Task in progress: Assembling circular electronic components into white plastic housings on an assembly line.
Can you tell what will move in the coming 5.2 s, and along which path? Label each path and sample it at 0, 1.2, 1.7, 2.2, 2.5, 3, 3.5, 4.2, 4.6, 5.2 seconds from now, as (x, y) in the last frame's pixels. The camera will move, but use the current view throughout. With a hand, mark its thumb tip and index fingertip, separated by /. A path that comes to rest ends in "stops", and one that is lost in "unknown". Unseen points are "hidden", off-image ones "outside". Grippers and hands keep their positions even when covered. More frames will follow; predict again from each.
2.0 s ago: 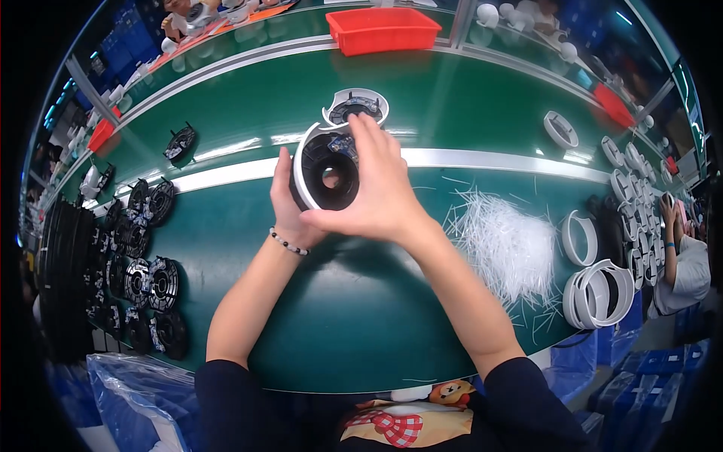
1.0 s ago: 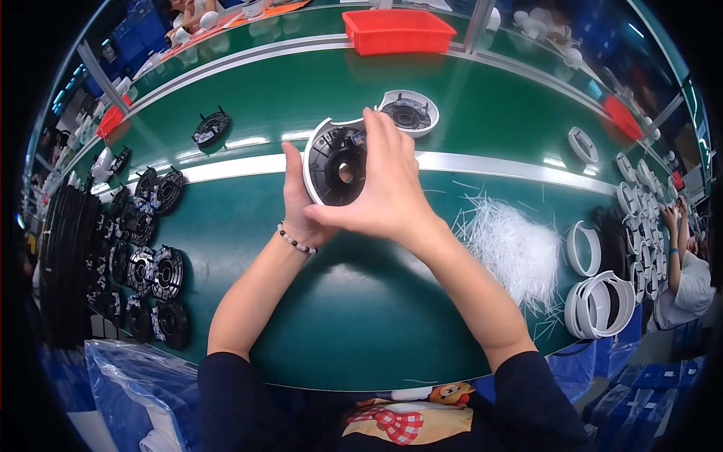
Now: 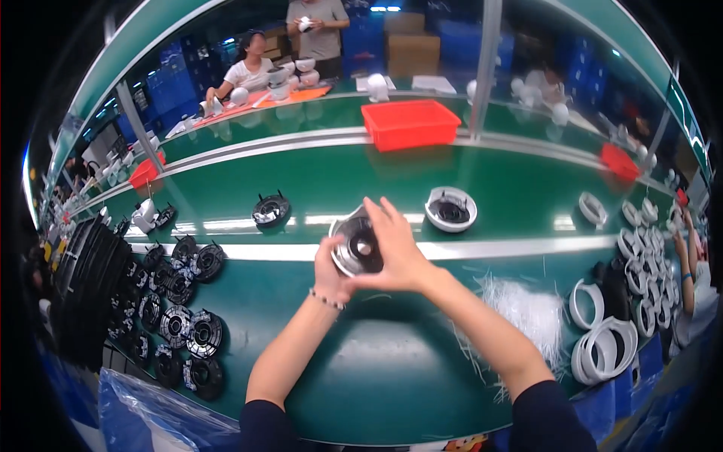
black circular component: (359, 245) (460, 193) stops
white ring housing: (358, 243) (460, 194) stops
black circular component: (271, 210) (271, 210) (303, 207) (302, 223) (349, 248) (359, 264) (360, 266) (363, 270) (360, 273) (382, 214)
white ring housing: (586, 304) (553, 244) (372, 303) (371, 249) (373, 245) (370, 259) (366, 265) (363, 271) (359, 272) (376, 213)
left hand: (338, 232)/(358, 218) (260, 184)/(250, 173) (295, 208)/(283, 201) (318, 227)/(302, 209) (359, 272)/(352, 238) (320, 237)/(356, 229) (320, 244)/(351, 231) (318, 238)/(370, 234) (327, 247)/(363, 239) (322, 188)/(334, 189)
right hand: (356, 281)/(372, 203) (578, 231)/(581, 229) (387, 291)/(392, 265) (366, 279)/(405, 219) (363, 262)/(409, 214) (365, 299)/(410, 203) (372, 308)/(395, 205) (360, 311)/(386, 218) (356, 309)/(374, 221) (590, 294)/(606, 271)

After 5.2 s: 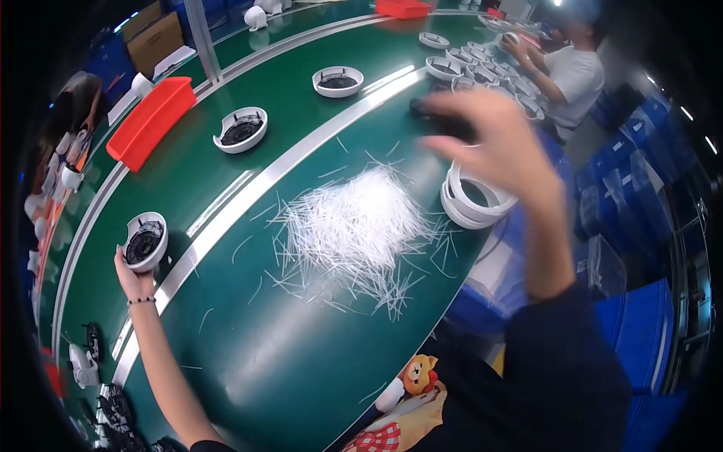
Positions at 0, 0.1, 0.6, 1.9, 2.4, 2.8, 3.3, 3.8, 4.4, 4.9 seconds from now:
black circular component: (143, 243) (141, 224) (198, 139) stops
white ring housing: (146, 242) (143, 223) (201, 139) stops
black circular component: (93, 339) (93, 339) (93, 339) (135, 295) (177, 330) (179, 334) (186, 339) (157, 255) (174, 204) (174, 204)
white ring housing: (480, 186) (480, 186) (511, 134) (179, 272) (177, 313) (185, 322) (189, 333) (159, 253) (171, 205) (171, 205)
left hand: (122, 240)/(133, 229) (125, 229)/(136, 221) (114, 239)/(119, 244) (158, 301)/(141, 294) (139, 327)/(165, 290) (144, 329)/(162, 289) (144, 327)/(171, 295) (134, 265)/(148, 244) (54, 305)/(57, 284) unknown
right hand: (447, 149)/(455, 109) (525, 157)/(541, 146) (553, 121)/(558, 132) (176, 305)/(184, 220) (204, 349)/(161, 246) (208, 362)/(168, 266) (222, 361)/(157, 282) (186, 313)/(128, 215) (150, 217)/(136, 36) (142, 227)/(99, 51)

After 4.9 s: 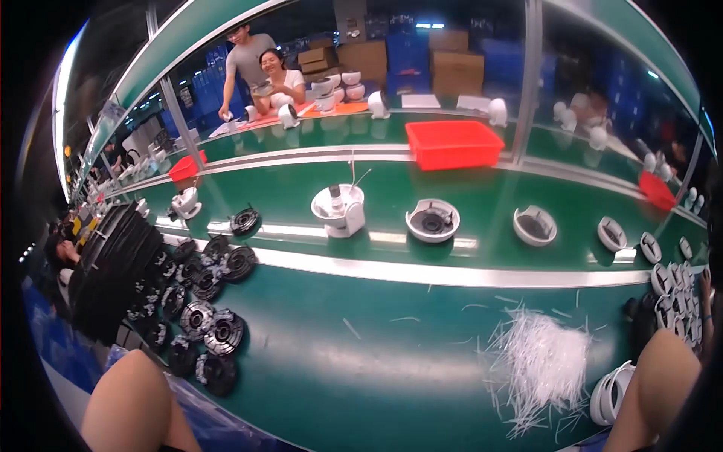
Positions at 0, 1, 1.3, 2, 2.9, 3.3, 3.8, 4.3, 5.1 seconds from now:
black circular component: (245, 221) (245, 221) (245, 221) (272, 226) (356, 247) (387, 312) (383, 325) (364, 283) (366, 278)
white ring housing: hidden (625, 386) (656, 358) (391, 358) (387, 282) (362, 315) (355, 323) (346, 303) (358, 294)
right hand: (611, 279)/(652, 195) (645, 383)/(650, 388) (682, 358)/(680, 367) (397, 365)/(423, 314) (369, 322)/(419, 237) (370, 366)/(377, 256) (360, 368)/(363, 279) (350, 345)/(356, 254) (355, 338)/(372, 255)

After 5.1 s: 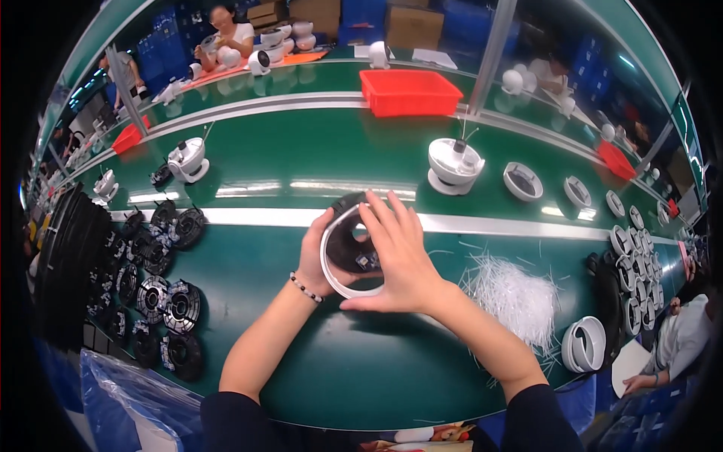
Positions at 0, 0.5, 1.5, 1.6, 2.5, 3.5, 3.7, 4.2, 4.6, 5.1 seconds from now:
black circular component: (356, 233) (355, 235) (366, 235) (368, 235) (375, 227) (376, 163) stops
white ring housing: (356, 251) (387, 228) (372, 230) (373, 230) (375, 225) (376, 164) stops
black circular component: (162, 175) (162, 175) (162, 175) (162, 175) (162, 175) (162, 175) (162, 175) (213, 166) (231, 175) (240, 156)
white ring housing: hidden hidden hidden hidden hidden (602, 320) (602, 298) (372, 302) (365, 315) (409, 252)
left hand: (326, 206)/(368, 204) (346, 236)/(352, 206) (331, 212)/(367, 205) (331, 211)/(371, 204) (339, 210)/(366, 200) (248, 160)/(242, 143) (209, 156)/(201, 145) (211, 166)/(199, 159) (230, 171)/(219, 166) (242, 164)/(237, 156)
right hand: (352, 301)/(370, 206) (379, 240)/(411, 194) (357, 276)/(402, 190) (358, 276)/(401, 191) (351, 264)/(402, 188) (589, 328)/(598, 334) (587, 306)/(590, 318) (364, 349)/(367, 310) (372, 352)/(360, 270) (417, 243)/(407, 223)

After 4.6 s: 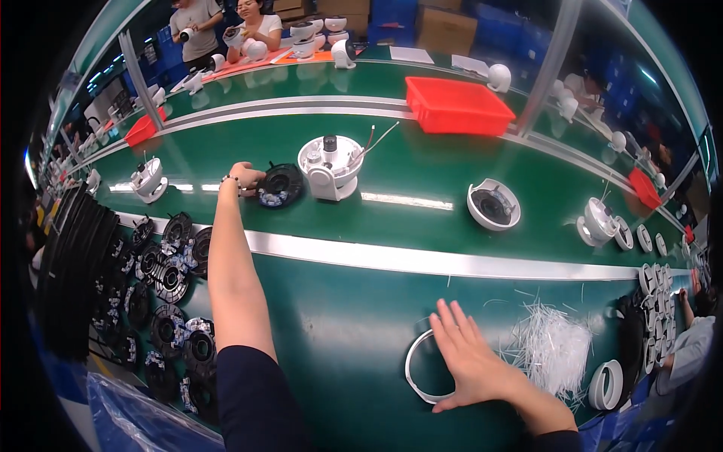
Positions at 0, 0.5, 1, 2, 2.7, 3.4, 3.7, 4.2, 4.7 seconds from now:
black circular component: (279, 186) (298, 167) (474, 304) (472, 329) (484, 338) (487, 335) (503, 333) (518, 326) (407, 216)
white ring housing: (438, 366) (501, 306) (491, 296) (478, 317) (466, 324) (485, 333) (498, 330) (510, 324) (400, 213)
left hand: (267, 172)/(253, 165) (291, 171)/(282, 159) (447, 328)/(464, 276) (416, 280)/(459, 269) (403, 293)/(451, 257) (442, 302)/(477, 286) (441, 283)/(485, 284) (457, 308)/(468, 251) (355, 192)/(370, 189)
right hand: (439, 402)/(438, 318) (517, 301)/(495, 269) (477, 325)/(496, 252) (461, 345)/(494, 269) (433, 364)/(487, 276) (437, 376)/(507, 279) (455, 376)/(509, 278) (432, 366)/(522, 281) (601, 356)/(612, 336)

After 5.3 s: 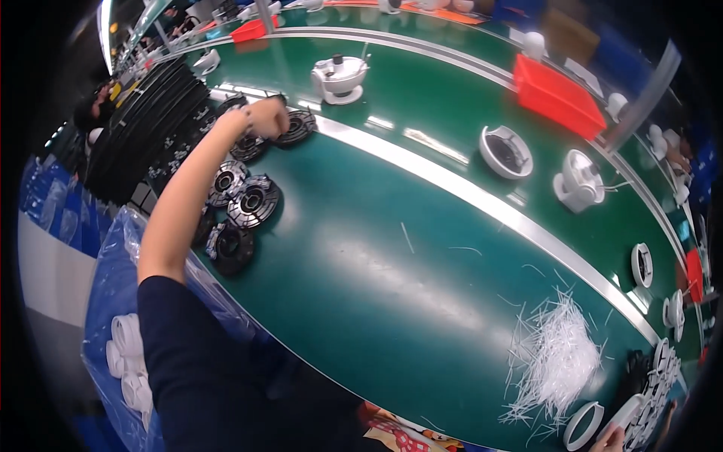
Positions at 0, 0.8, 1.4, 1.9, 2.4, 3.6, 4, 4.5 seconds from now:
black circular component: (291, 125) (417, 161) (500, 230) (500, 219) (483, 233) (494, 234) (494, 218) (490, 220)
white ring housing: (620, 420) (446, 316) (526, 238) (523, 225) (496, 231) (494, 235) (493, 216) (490, 217)
left hand: (277, 137)/(286, 132) (404, 161)/(410, 153) (478, 248)/(499, 211) (480, 234)/(507, 208) (461, 187)/(505, 204) (474, 199)/(509, 209) (459, 160)/(516, 184) (465, 188)/(506, 193)
right hand: (611, 422)/(609, 428) (424, 354)/(452, 287) (501, 263)/(554, 220) (497, 245)/(558, 213) (454, 268)/(533, 212) (456, 265)/(543, 216) (457, 252)/(541, 171) (454, 234)/(543, 184)

